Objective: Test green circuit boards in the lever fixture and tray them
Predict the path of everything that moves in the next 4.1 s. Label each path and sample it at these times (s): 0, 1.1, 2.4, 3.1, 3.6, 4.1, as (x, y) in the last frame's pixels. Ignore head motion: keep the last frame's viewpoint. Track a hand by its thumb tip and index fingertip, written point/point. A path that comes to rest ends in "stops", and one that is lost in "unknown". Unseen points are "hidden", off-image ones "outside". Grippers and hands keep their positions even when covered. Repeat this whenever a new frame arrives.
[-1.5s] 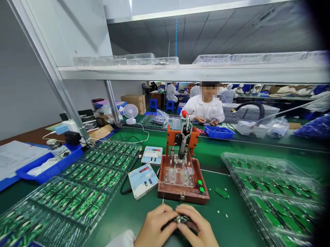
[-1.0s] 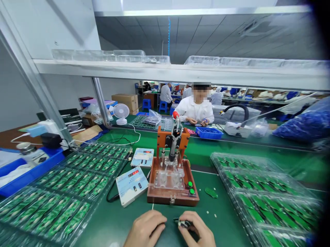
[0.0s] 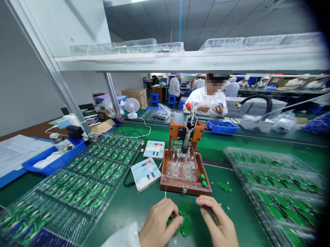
green circuit board: hidden (166, 210) (175, 170) stops
green circuit board: hidden (184, 209) (193, 203) (187, 171) stops
left hand: (179, 214)/(176, 219) (160, 214)/(170, 212) (174, 173)/(176, 171) (176, 176)/(176, 170) (176, 175)/(176, 170) (174, 173)/(176, 170)
right hand: (202, 206)/(197, 205) (184, 207)/(184, 202) (194, 210)/(195, 195) (188, 174)/(187, 163) (188, 175)/(186, 161) (187, 175)/(185, 168)

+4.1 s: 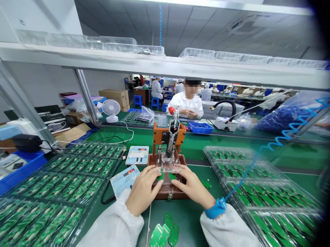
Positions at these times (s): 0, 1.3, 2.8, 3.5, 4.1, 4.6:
red-handled fixture lever: (171, 110) (172, 111) (176, 150) stops
left hand: (160, 180)/(161, 176) (156, 177)/(155, 164) (155, 177)/(160, 177) (142, 171)/(142, 158) (137, 188)/(140, 160) (132, 188)/(135, 159)
right hand: (173, 180)/(170, 172) (183, 97)/(181, 100) (176, 163)/(177, 152) (182, 161)/(179, 153) stops

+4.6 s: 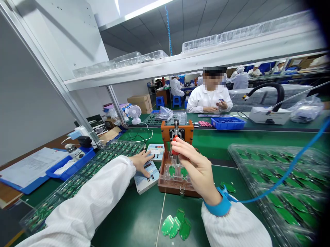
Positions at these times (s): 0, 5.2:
red-handled fixture lever: (175, 145) (176, 136)
right hand: (181, 155)/(172, 148) (177, 139)/(171, 127)

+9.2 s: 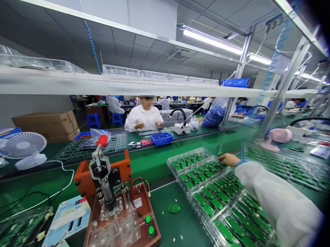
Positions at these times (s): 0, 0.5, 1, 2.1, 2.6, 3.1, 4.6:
green circuit board: hidden hidden hidden outside outside outside (120, 244)
right hand: (217, 160)/(218, 158) (220, 154)/(222, 151) (229, 193)/(220, 186) outside outside outside (105, 129)/(101, 139)

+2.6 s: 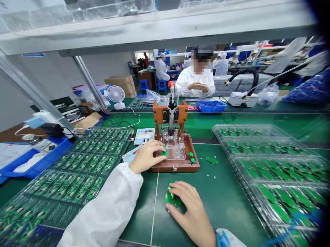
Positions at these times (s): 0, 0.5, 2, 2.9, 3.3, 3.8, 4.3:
green circuit board: (169, 197) (181, 178) (175, 152) (175, 152) (175, 152) (175, 152) hidden
red-handled fixture lever: (171, 84) (171, 84) (170, 86) (168, 123) (171, 125) (173, 126) (174, 125)
left hand: (165, 156)/(165, 153) (165, 158)/(166, 154) (178, 184)/(182, 182) (181, 183)/(183, 183) (181, 183)/(181, 184) (147, 157)/(147, 138) (145, 163)/(147, 141)
right hand: (170, 203)/(169, 194) (181, 183)/(180, 174) (171, 74)/(166, 84) (173, 135)/(163, 128) (174, 140)/(167, 127) stops

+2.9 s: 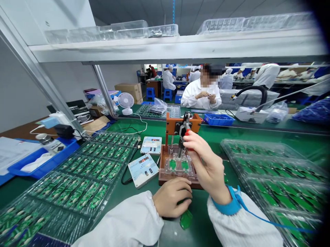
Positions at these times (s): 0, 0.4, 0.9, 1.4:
left hand: (190, 202)/(193, 201) (192, 202)/(191, 203) (154, 168)/(154, 147) (151, 173)/(153, 150)

